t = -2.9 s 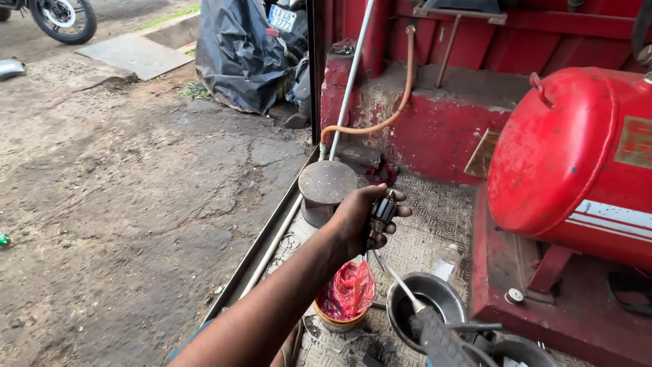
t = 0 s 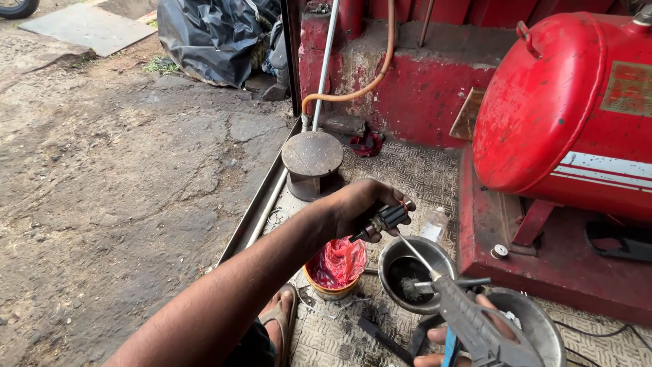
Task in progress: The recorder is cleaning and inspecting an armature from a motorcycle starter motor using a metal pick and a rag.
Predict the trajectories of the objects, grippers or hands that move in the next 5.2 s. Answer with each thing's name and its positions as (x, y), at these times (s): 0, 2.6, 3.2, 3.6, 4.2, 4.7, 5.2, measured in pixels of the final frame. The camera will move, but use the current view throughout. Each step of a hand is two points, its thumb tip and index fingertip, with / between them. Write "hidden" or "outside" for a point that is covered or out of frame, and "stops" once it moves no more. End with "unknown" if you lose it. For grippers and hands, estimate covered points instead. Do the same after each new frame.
starter motor armature: (387, 218) (438, 194) (365, 232) (363, 238) (365, 246) stops
grey air blow gun with metal nozzle: hidden (494, 257) hidden hidden (461, 344) hidden hidden
left hand: (395, 201)/(409, 207) (436, 172)/(439, 175) (371, 203)/(390, 213) (365, 215)/(386, 223) (385, 234)/(389, 232) (380, 225)/(393, 241) (380, 226)/(393, 240)

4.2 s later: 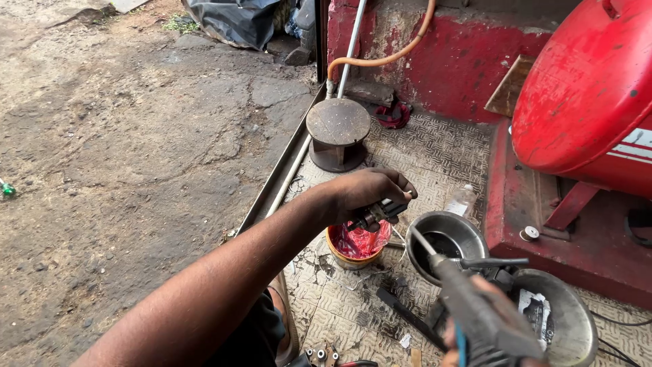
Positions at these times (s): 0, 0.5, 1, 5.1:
knife-like metal pick with dark handle: (291, 252) (291, 252) (291, 252) (291, 273)
left hand: (407, 198)/(412, 197) (403, 189)/(415, 206) (402, 190)/(415, 205) (279, 271)/(277, 269)

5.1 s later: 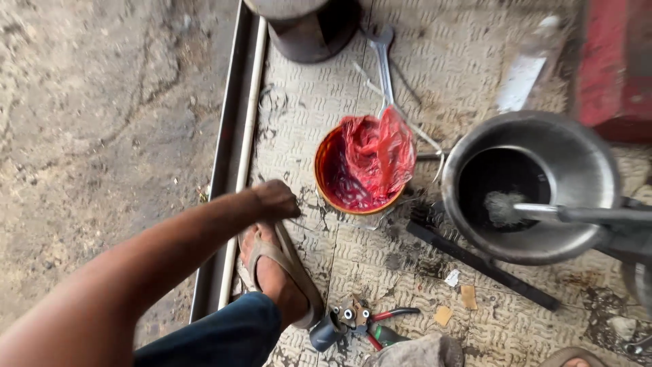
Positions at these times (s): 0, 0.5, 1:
knife-like metal pick with dark handle: (297, 224) (481, 329) outside
left hand: (289, 214)/(287, 212) (515, 366)/(489, 335) outside

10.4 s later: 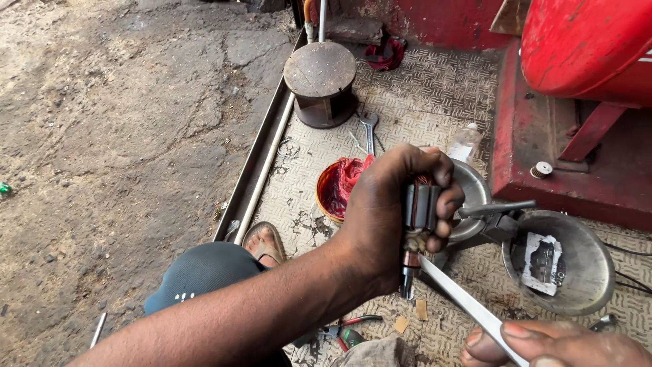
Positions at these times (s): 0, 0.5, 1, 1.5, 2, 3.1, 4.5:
starter motor armature: (420, 212) (429, 188) (417, 195) (468, 157) (459, 146) (450, 152) (429, 69)
knife-like metal pick with dark handle: hidden (481, 336) (558, 299) (619, 176) (594, 211) (569, 241) (455, 293)
left hand: (430, 153)/(439, 176) (431, 122)/(439, 144) (424, 147)/(437, 168) (457, 112)/(480, 132) (453, 87)/(472, 114) (448, 99)/(463, 118) (422, 52)/(449, 75)

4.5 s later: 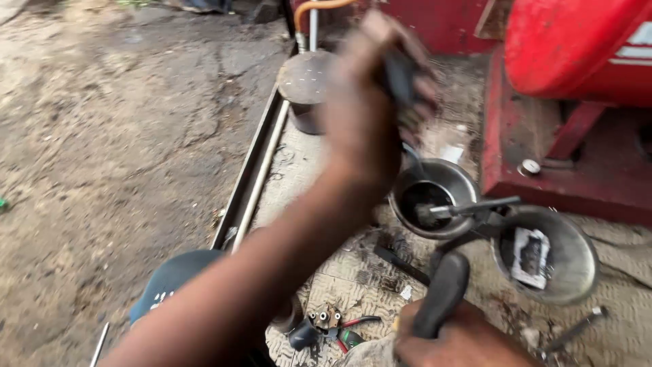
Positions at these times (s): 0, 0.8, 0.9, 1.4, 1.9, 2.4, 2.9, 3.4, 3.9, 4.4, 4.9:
starter motor armature: (401, 84) (427, 168) (427, 166) (433, 172) (426, 174) (329, 90) (422, 175) (427, 175) (414, 176) (409, 159) (422, 177)
knife-like metal pick with dark handle: (438, 301) (544, 258) (535, 258) (524, 261) (509, 255) (510, 329) (538, 266) (512, 270) (486, 278) (545, 279) (506, 275)
left hand: (394, 67)/(421, 89) (428, 88)/(438, 127) (428, 90)/(436, 127) (432, 101)/(441, 132) (425, 109)/(434, 136) (321, 12)/(347, 30) (423, 105)/(432, 131) (426, 102)/(436, 130) (403, 108)/(412, 129) (399, 87)/(405, 110) (423, 95)/(433, 141)
right hand: (444, 309)/(439, 307) (561, 255)/(524, 235) (559, 246)/(524, 234) (532, 253)/(498, 235) (523, 250)/(495, 229) (490, 298)/(485, 293) (555, 277)/(506, 250) (523, 291)/(488, 252) (482, 289)/(462, 265) (530, 275)/(509, 277) (512, 287)/(483, 250)

